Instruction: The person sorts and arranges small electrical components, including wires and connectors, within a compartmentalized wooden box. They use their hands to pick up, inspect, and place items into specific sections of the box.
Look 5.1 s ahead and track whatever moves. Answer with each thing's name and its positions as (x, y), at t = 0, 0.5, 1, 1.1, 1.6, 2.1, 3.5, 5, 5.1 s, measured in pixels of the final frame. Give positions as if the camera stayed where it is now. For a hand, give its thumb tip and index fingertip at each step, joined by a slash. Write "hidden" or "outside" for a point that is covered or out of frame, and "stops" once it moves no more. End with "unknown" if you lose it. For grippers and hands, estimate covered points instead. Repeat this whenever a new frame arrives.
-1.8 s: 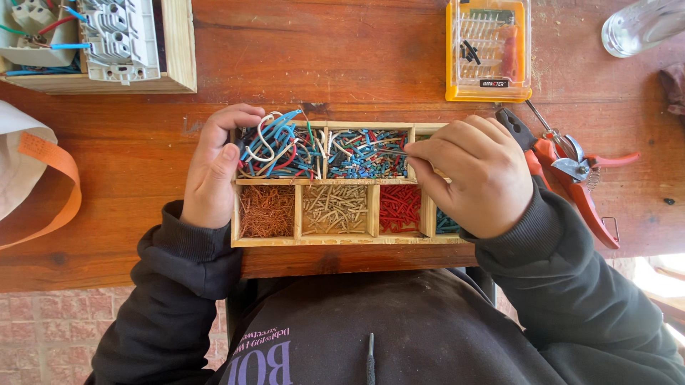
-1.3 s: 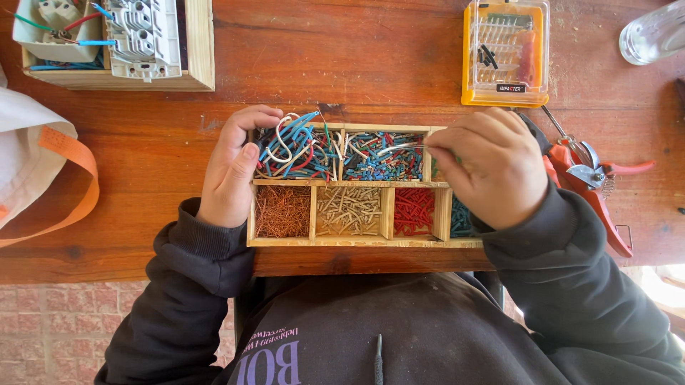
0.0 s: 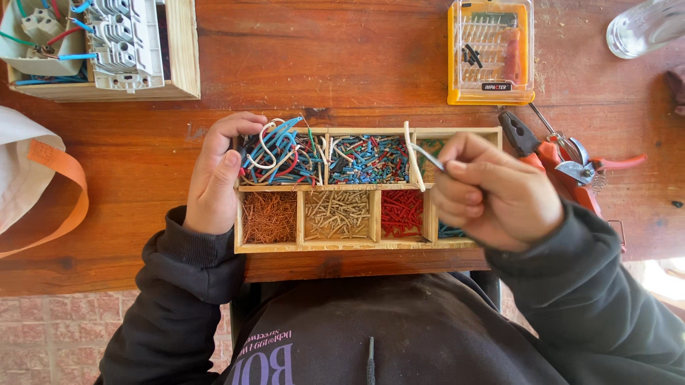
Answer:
metal tweezers: (432, 159) (416, 188) (372, 221) (402, 217) (399, 169) (386, 159) (398, 203) (363, 140) (363, 140)
long white wire piece: (413, 156) (387, 190) (336, 215) (332, 210) (332, 210) (332, 210) hidden hidden hidden
short white wire piece: hidden hidden hidden hidden hidden (344, 156) (349, 221) hidden hidden
left hand: (234, 151)/(260, 132) (235, 151)/(259, 131) (233, 152)/(259, 133) (222, 152)/(259, 133) (217, 150)/(260, 130) (220, 150)/(257, 130) (219, 149)/(256, 130) (225, 149)/(259, 128) (225, 149)/(259, 128)
right hand: (452, 171)/(449, 170) (445, 192)/(441, 188) (381, 228)/(375, 220) (394, 217)/(382, 210) (409, 169)/(404, 163) (404, 155)/(399, 159) (414, 198)/(411, 192) (385, 135)/(373, 141) (383, 138)/(373, 144)

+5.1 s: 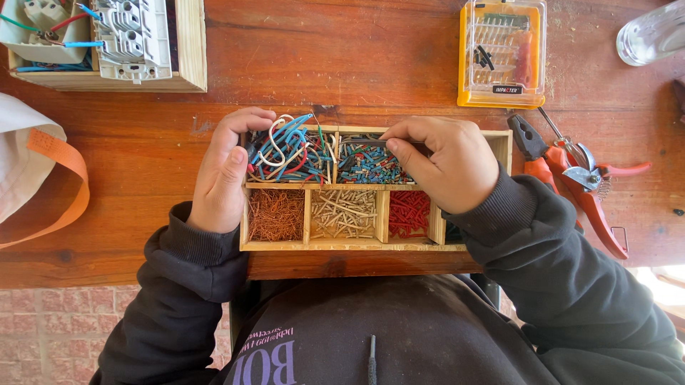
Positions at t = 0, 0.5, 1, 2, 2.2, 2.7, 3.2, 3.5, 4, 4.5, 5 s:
metal tweezers: (375, 140) (406, 182) (420, 214) (347, 217) (370, 237) (330, 215) (325, 216) (324, 220) (321, 221) (328, 214) (325, 214)
white wire piece with copper core: hidden (355, 176) (363, 207) (304, 221) (293, 233) (294, 223) (297, 220) stops
left hand: (237, 145)/(270, 125) (237, 147)/(270, 126) (246, 158)/(269, 127) (306, 225)/(297, 222) (290, 218)/(288, 226) (288, 212)/(291, 220) (290, 213)/(291, 223) (288, 214)/(286, 224) (287, 213)/(286, 225) (285, 209)/(284, 222) (288, 206)/(285, 220)
right hand: (395, 139)/(384, 144) (430, 177)/(419, 175) (442, 213)/(432, 208) (374, 216)/(367, 215) (354, 230)/(354, 224) (354, 216)/(339, 208) (351, 219)/(336, 209) (352, 221)/(333, 213) (353, 220)/(332, 215) (353, 214)/(339, 207) (347, 218)/(334, 209)

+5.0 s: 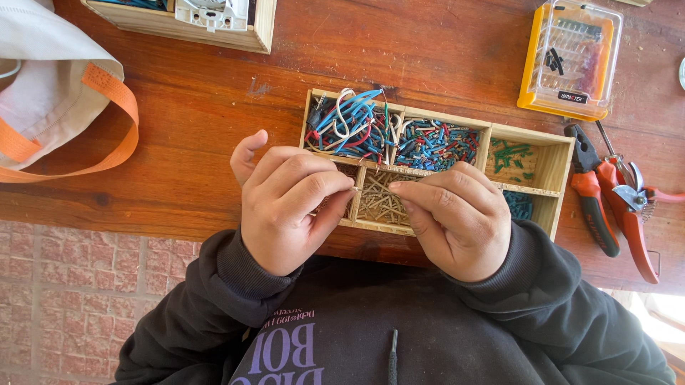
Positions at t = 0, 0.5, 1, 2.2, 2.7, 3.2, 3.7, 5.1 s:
left hand: (350, 177)/(346, 189) (345, 172)/(347, 185) (335, 172)/(348, 180) (343, 169)/(346, 182) (344, 169)/(346, 186) (346, 175)/(345, 187) (345, 173)/(344, 185) (335, 170)/(348, 183)
right hand: (408, 197)/(395, 186) (406, 196)/(392, 184) (404, 190)/(390, 181) (400, 188)/(390, 182) (402, 188)/(391, 186) (393, 206)/(385, 193) (403, 198)/(390, 188) (396, 196)/(378, 183)

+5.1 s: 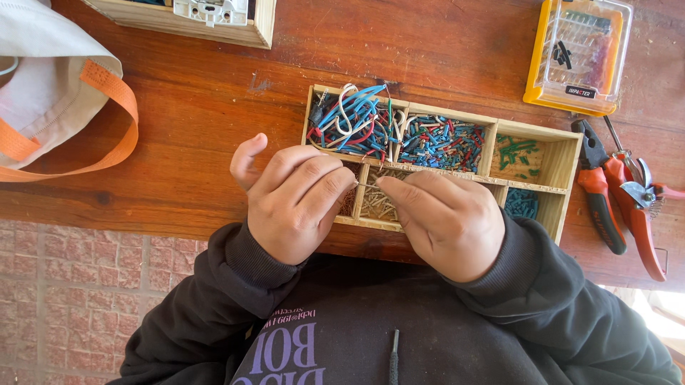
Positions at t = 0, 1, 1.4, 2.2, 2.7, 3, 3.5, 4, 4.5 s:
metal tweezers: (375, 186) (364, 173) (375, 162) (423, 164) (359, 194) (358, 188) (352, 186) stops
white wire piece with copper core: (355, 182) (358, 172) (361, 163) (343, 181) (318, 166) (321, 171) (327, 177) (322, 177) (303, 167)
left hand: (337, 168)/(350, 181) (350, 164)/(349, 174) (359, 171)/(358, 169) (334, 159)/(331, 174) (313, 153)/(304, 156) (319, 160)/(310, 165) (331, 169)/(323, 174) (326, 169)/(318, 177) (302, 158)/(295, 163)
right hand: (399, 194)/(381, 181) (395, 181)/(367, 169) (388, 159)/(375, 157) (424, 168)/(411, 157) (361, 200)/(354, 189) (363, 191)/(356, 183) (363, 188)/(354, 182) (364, 185)/(351, 179) (366, 191)/(350, 186)

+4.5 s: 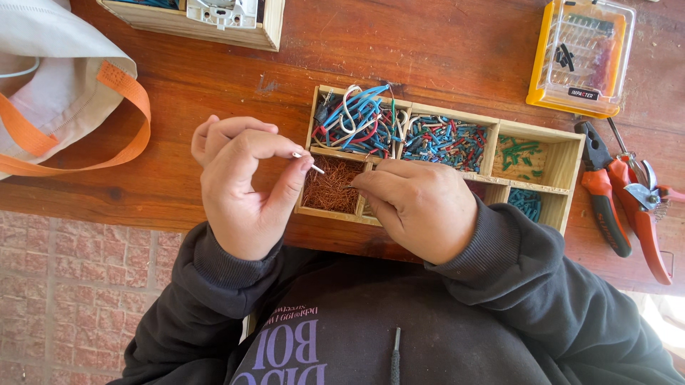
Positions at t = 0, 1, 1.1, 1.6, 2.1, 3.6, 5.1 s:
metal tweezers: (352, 186) (357, 190) (352, 187) (353, 179) (366, 183) (500, 153) (461, 124)
white wire piece with copper core: (308, 163) (301, 150) (301, 151) (312, 160) (335, 175) hidden hidden
left hand: (308, 154)/(300, 159) (296, 136)/(286, 126) (299, 137)/(287, 124) (313, 147)/(296, 140) (335, 165)/(313, 169) (304, 133)/(305, 139) (294, 102)/(306, 111)
right hand: (370, 189)/(354, 183) (367, 196)/(358, 187) (364, 190)/(350, 178) (366, 186)/(349, 172) (380, 185)/(370, 183) (505, 161)/(505, 141) (473, 123)/(467, 126)

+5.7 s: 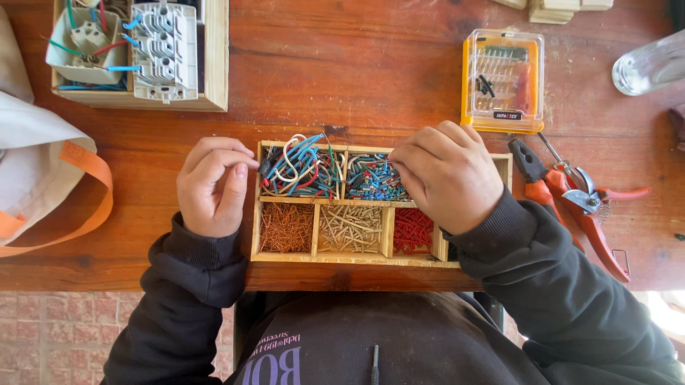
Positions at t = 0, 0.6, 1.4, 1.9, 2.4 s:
metal tweezers: (387, 161) (420, 203) (393, 217) (433, 218) (451, 222)
right hand: (393, 158)/(395, 159) (421, 183)/(412, 188) (402, 226)/(399, 220) (419, 222)/(409, 210) (437, 228)/(437, 223)

